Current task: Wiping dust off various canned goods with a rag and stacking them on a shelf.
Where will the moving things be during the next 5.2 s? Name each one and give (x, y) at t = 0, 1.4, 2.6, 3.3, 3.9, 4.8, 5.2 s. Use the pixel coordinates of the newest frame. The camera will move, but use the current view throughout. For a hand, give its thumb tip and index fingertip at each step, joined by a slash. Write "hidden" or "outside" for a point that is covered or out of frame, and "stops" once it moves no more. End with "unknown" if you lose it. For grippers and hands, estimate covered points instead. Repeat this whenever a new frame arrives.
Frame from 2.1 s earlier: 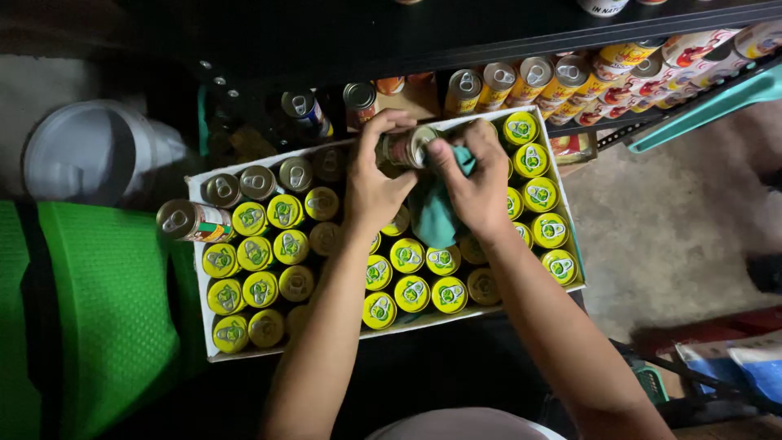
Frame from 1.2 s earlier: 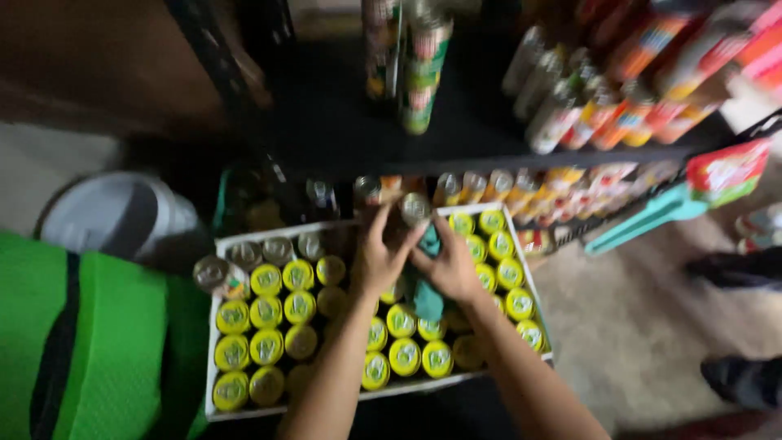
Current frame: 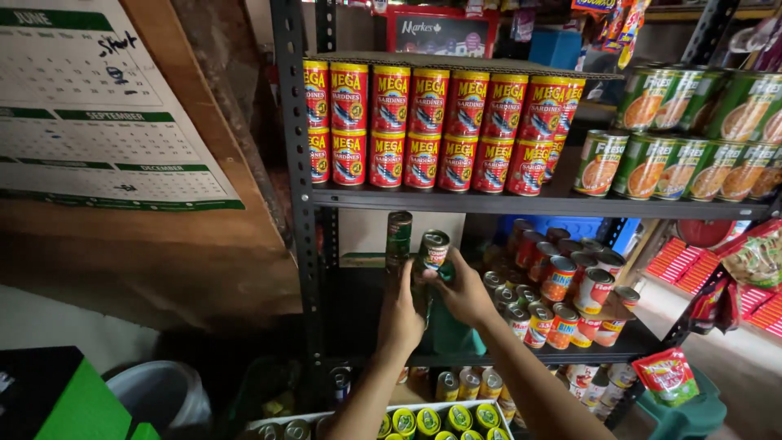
teal rag: (445, 320) (438, 330) (428, 420) (439, 369) (425, 361) (432, 362) (417, 365)
green-labelled sardine can: (433, 251) (432, 216) (432, 216) hidden hidden hidden hidden
green and red sardine can: (257, 427) (257, 427) (352, 383) (412, 385) (407, 405) (415, 377) (412, 369)
left hand: (418, 304)/(413, 260) (347, 370)/(346, 346) (364, 384)/(326, 361) (402, 363)/(413, 370) (404, 384)/(406, 396) (425, 341)/(420, 356) (409, 347)/(406, 372)
right hand: (420, 275)/(433, 255) (420, 295)/(434, 283) (438, 410)/(441, 381) (446, 359)/(451, 351) (435, 354)/(437, 343) (435, 355)/(443, 346) (417, 366)/(424, 355)

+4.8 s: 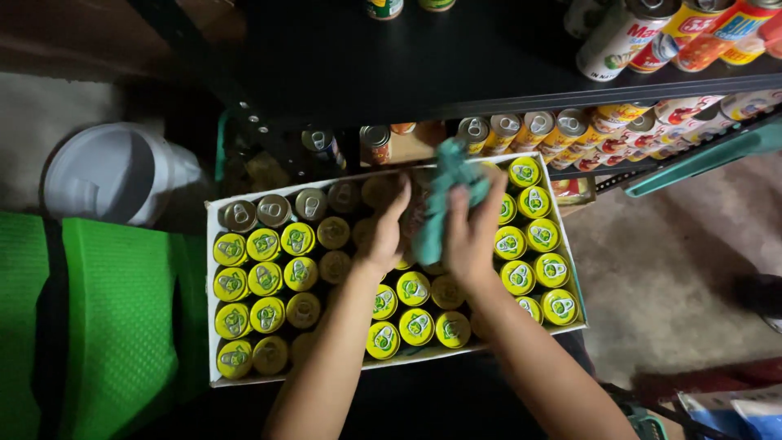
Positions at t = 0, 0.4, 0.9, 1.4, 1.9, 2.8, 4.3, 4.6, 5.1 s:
teal rag: (445, 198) (416, 215) (415, 221) (424, 216) (431, 214) (455, 209) (416, 227) (442, 208) (437, 214)
green and red sardine can: (417, 208) (414, 191) (411, 171) (402, 189) (416, 183) (429, 197) (390, 163) (404, 168) (403, 168)
left hand: (435, 166)/(428, 171) (409, 162)/(407, 182) (417, 156)/(410, 168) (394, 155)/(396, 154) (431, 168)/(415, 168) (420, 188)/(443, 195) (364, 145)/(410, 149) (401, 175)/(402, 180) (415, 170)/(415, 157)
right hand: (452, 188)/(470, 168) (416, 219)/(431, 194) (412, 217)/(438, 204) (420, 208)/(444, 192) (445, 194)/(452, 182) (462, 193)/(488, 177) (406, 220)/(432, 187) (441, 190)/(459, 176) (437, 187)/(450, 185)

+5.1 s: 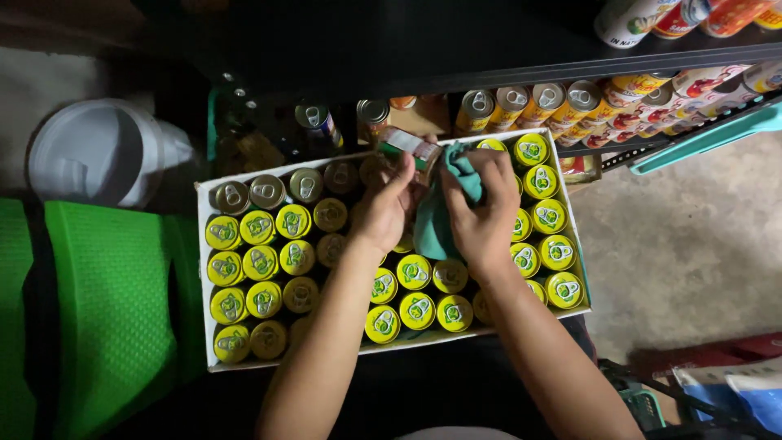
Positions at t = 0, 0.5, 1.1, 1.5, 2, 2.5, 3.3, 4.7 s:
teal rag: (442, 199) (446, 205) (441, 213) (443, 215) (445, 217) (452, 206) stops
green and red sardine can: (408, 150) (411, 155) (404, 153) (410, 156) (416, 156) (384, 161) (416, 171) (417, 174)
left hand: (421, 153)/(420, 139) (412, 168)/(409, 154) (411, 148)/(415, 144) (424, 158)/(409, 152) (426, 159)/(414, 144) (416, 169)/(385, 133) (431, 173)/(441, 148) (434, 170)/(441, 151)
right hand: (443, 171)/(457, 169) (448, 174)/(459, 167) (433, 188)/(444, 179) (445, 178)/(457, 171) (447, 185)/(452, 176) (461, 180)/(473, 169) (439, 187)/(447, 185) (448, 196)/(451, 173)

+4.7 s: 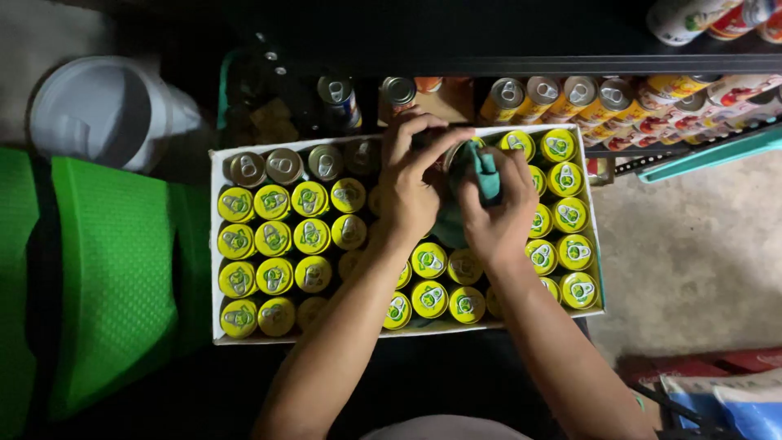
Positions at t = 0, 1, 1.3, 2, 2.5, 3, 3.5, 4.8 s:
teal rag: (469, 186) (466, 186) (462, 186) (468, 193) (468, 206) (444, 174) (432, 170) (451, 221)
green and red sardine can: (442, 153) (439, 150) (434, 150) (444, 133) (457, 144) (414, 111) (411, 91) (440, 13)
left hand: (459, 151)/(473, 131) (449, 150)/(472, 129) (454, 151)/(472, 132) (459, 151)/(436, 95) (441, 163)/(441, 109) (416, 141)/(395, 62) (378, 131)/(377, 45) (279, 181)/(250, 148)
right hand: (470, 180)/(477, 156) (469, 168)/(471, 151) (458, 175)/(463, 160) (456, 158)/(486, 138) (431, 165)/(476, 102) (397, 139)/(439, 65) (384, 126)/(436, 59) (426, 195)/(448, 198)

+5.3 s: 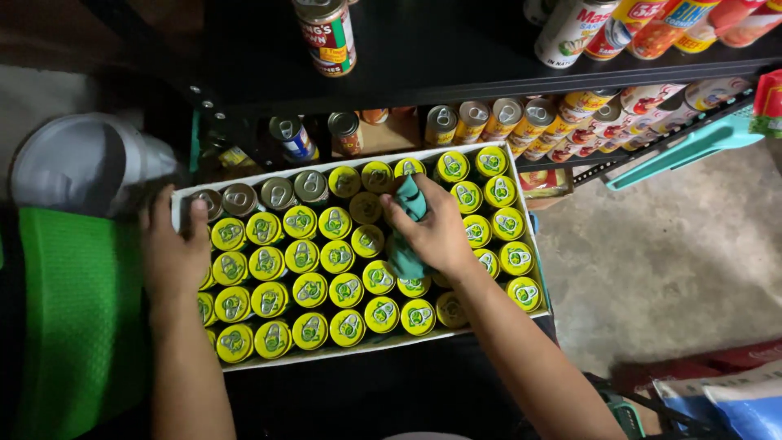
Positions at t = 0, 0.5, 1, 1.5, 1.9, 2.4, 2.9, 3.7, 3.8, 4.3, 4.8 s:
teal rag: (408, 226) (411, 228) (409, 225) (406, 233) (407, 231) (417, 227) (463, 192) (414, 225) (424, 225) (421, 225) (408, 230)
green and red sardine can: (240, 199) (240, 199) (240, 199) (238, 206) (236, 198) (255, 184) (422, 202) (428, 187) (434, 192) (427, 187) (414, 190)
left hand: (200, 206)/(172, 188) (256, 215)/(226, 180) (263, 223)/(237, 188) (251, 222)/(235, 196) (251, 209)/(215, 176) (218, 179)/(179, 151) (426, 188)/(436, 180) (417, 168)/(441, 184) (422, 168)/(432, 180) (412, 148)/(434, 175) (396, 164)/(438, 167)
right hand: (387, 205)/(401, 207) (386, 208)/(405, 205) (384, 203)/(406, 200) (382, 211)/(399, 207) (382, 208)/(400, 207) (402, 194)/(410, 172) (462, 171)/(481, 154) (413, 234)/(421, 223) (423, 231)/(444, 227) (421, 235)/(440, 223) (405, 234)/(418, 223)

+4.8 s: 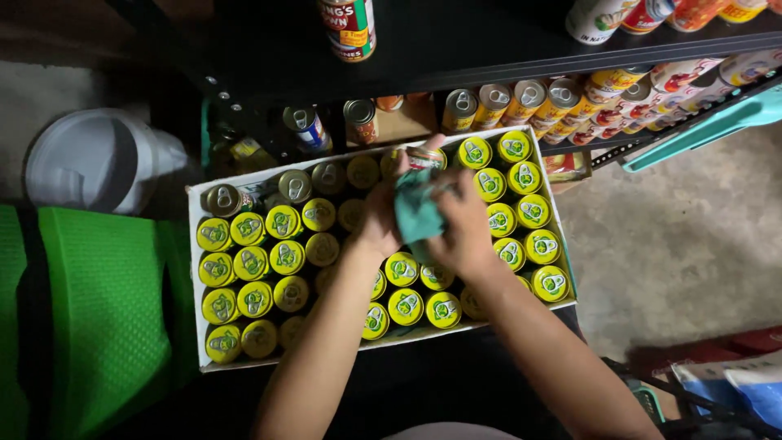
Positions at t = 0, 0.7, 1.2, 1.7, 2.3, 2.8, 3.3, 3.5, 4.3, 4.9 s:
teal rag: (418, 210) (468, 184) (464, 183) (459, 191) (457, 190) (461, 187) (465, 190) (419, 219) (464, 189) (442, 204)
green and red sardine can: (423, 169) (432, 195) (429, 198) (424, 196) (421, 193) (428, 191) (428, 192) (428, 174) (424, 187) (400, 158)
left hand: (405, 142)/(449, 144) (415, 162)/(437, 160) (424, 165)/(442, 166) (416, 163)/(441, 173) (412, 167)/(422, 172) (420, 159)/(442, 167) (420, 158)/(437, 167) (416, 139)/(445, 157) (409, 162)/(437, 164) (390, 160)/(418, 141)
right hand: (416, 215)/(429, 203) (457, 162)/(478, 158) (465, 167)/(511, 140) (446, 183)/(462, 175) (451, 178)/(469, 157) (462, 172)/(477, 165) (463, 177)/(495, 157) (412, 226)/(418, 194) (458, 167)/(477, 170) (432, 190)/(446, 185)

